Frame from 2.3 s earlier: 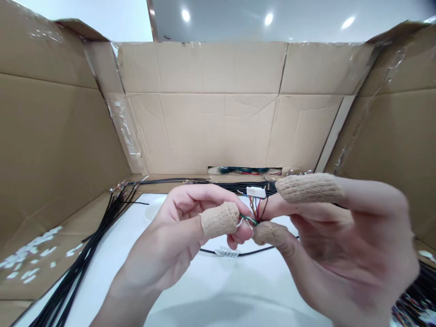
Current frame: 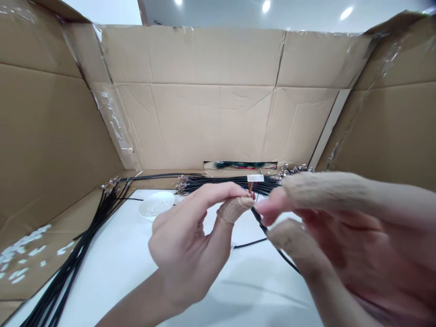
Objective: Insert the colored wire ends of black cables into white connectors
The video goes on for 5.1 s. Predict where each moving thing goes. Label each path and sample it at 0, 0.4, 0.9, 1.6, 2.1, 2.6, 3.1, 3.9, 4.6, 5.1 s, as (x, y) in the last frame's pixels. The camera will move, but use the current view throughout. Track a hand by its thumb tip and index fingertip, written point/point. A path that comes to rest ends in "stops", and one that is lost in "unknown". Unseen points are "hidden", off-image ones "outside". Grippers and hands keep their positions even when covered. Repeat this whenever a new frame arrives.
black cable with colored wires and white connector: (258, 216) (276, 239) (277, 231) (269, 221) (269, 227) (270, 214) (275, 226) (262, 201) (264, 212) (262, 207)
left hand: (245, 200)/(253, 198) (241, 237)/(282, 223) (262, 210)/(283, 216) (247, 206)/(259, 208) (246, 203)/(258, 205) (247, 198)/(257, 201) (261, 211)/(271, 205) (253, 208)/(258, 202) (231, 207)/(251, 221) (236, 197)/(239, 203)

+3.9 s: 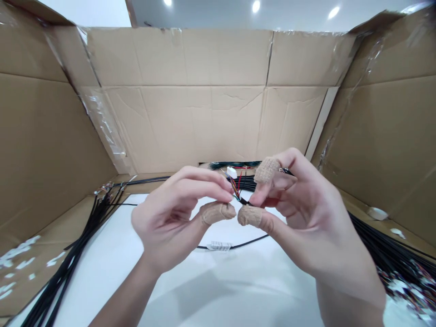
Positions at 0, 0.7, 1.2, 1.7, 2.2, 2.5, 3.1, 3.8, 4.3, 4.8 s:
black cable with colored wires and white connector: (245, 203) (248, 213) (246, 208) (233, 200) (231, 197) (233, 195) (228, 203) (224, 200) (231, 196) (231, 203)
left hand: (236, 209)/(239, 204) (215, 209)/(233, 223) (221, 199)/(223, 205) (219, 191)/(216, 199) (204, 185)/(219, 177) (202, 185)/(208, 170) (211, 198)/(221, 186) (214, 207)/(224, 194) (220, 213)/(229, 194) (190, 182)/(193, 161)
right hand: (238, 214)/(265, 195) (238, 229)/(270, 211) (246, 216)/(275, 206) (232, 206)/(263, 196) (230, 196)/(255, 192) (234, 195)/(260, 193) (238, 207)/(268, 185) (239, 216)/(269, 197) (240, 209)/(295, 200) (241, 209)/(294, 206)

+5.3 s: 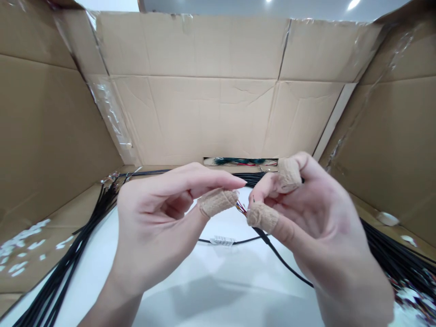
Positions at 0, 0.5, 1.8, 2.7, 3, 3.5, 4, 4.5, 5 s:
black cable with colored wires and white connector: (260, 233) (259, 242) (249, 238) (254, 240) (251, 233) (250, 229) (248, 210) (254, 222) (253, 227)
left hand: (238, 191)/(253, 188) (248, 191)/(251, 181) (245, 193)/(248, 190) (245, 197)/(247, 202) (247, 195)/(254, 199) (243, 196)/(250, 201) (252, 198)/(254, 220) (246, 185)/(247, 198) (243, 190)/(244, 194)
right hand: (246, 211)/(296, 201) (245, 215)/(269, 208) (236, 227)/(273, 218) (241, 218)/(271, 215) (234, 219)/(273, 214) (237, 208)/(283, 217) (247, 213)/(272, 222) (245, 200)/(287, 205) (252, 199)/(288, 206)

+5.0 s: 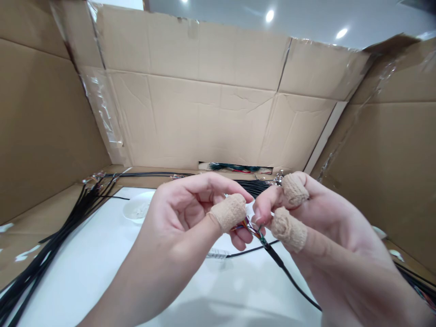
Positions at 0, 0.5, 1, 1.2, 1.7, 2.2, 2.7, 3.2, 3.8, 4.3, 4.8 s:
black cable with colored wires and white connector: (270, 250) (297, 284) hidden hidden (248, 291) (236, 263) outside (236, 261) (234, 261) (238, 280) (228, 258)
left hand: (255, 203)/(257, 208) (255, 201)/(257, 207) (275, 232)/(267, 231) (278, 265)/(267, 261) (232, 210)/(232, 206) (225, 218)/(222, 222) (235, 239)/(233, 239) (239, 245)/(241, 249) (234, 248)/(239, 247) (216, 211)/(217, 210) unknown
right hand: (272, 216)/(308, 225) (259, 236)/(299, 212) unknown

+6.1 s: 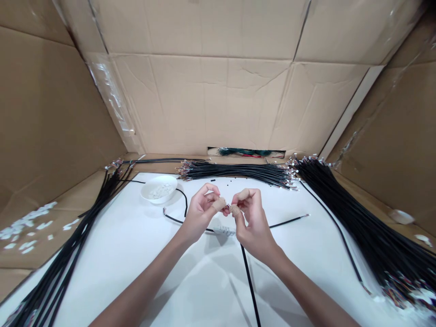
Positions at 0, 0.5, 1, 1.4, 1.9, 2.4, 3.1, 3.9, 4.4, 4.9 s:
black cable with colored wires and white connector: (243, 252) (238, 237) (239, 237) (239, 238) (248, 264) (252, 282) (251, 283) (239, 244) (242, 241) (253, 282)
left hand: (226, 197)/(226, 197) (230, 200)/(219, 198) (233, 199)/(219, 199) (230, 199)/(218, 199) (234, 204)/(217, 205) (233, 210)/(217, 210) (229, 210)/(214, 213) (230, 205)/(212, 205) (232, 205)/(213, 207) (232, 212)/(215, 212)
right hand: (233, 203)/(234, 202) (230, 204)/(234, 203) (230, 204)/(246, 203) (229, 206)/(243, 204) (235, 209)/(242, 218) (240, 229)/(241, 254) (240, 228)/(238, 249) (233, 220)/(240, 213) (240, 212)/(249, 217) (241, 228)/(237, 241)

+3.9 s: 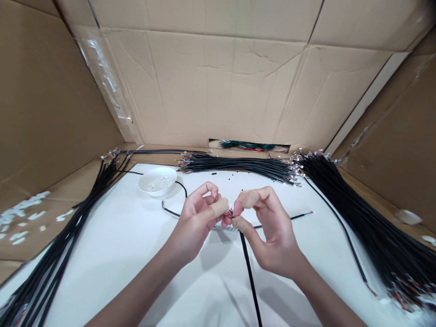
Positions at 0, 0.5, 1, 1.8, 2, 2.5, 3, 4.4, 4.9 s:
black cable with colored wires and white connector: (244, 245) (247, 242) (260, 289) (255, 290) (257, 295) hidden (264, 195) (285, 225) hidden
left hand: (235, 202)/(214, 201) (236, 202)/(215, 204) (237, 210)/(218, 209) (233, 218)/(215, 213) (234, 220)/(213, 216) unknown
right hand: (237, 218)/(245, 212) (244, 210)/(255, 216) (245, 226)/(242, 241) (249, 238)/(237, 257) (253, 239)/(240, 263) unknown

